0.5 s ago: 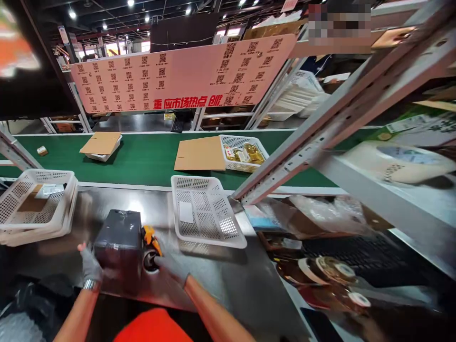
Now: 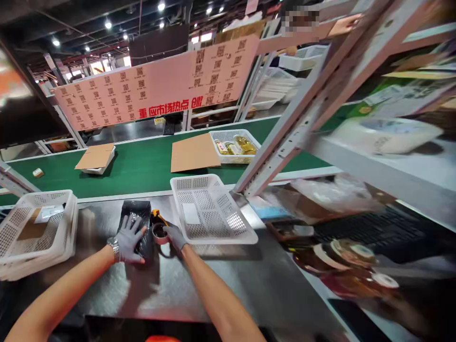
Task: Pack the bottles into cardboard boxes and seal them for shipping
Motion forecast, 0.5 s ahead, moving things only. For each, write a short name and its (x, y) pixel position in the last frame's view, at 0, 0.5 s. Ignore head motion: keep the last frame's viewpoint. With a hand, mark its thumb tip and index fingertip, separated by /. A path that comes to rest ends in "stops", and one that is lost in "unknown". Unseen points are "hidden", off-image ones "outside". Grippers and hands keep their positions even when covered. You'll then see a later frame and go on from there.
tape roll with yellow dispenser: (160, 230) (184, 282)
left hand: (144, 262)/(148, 226) (156, 234)/(150, 225)
right hand: (162, 229)/(160, 224) (190, 285)/(179, 276)

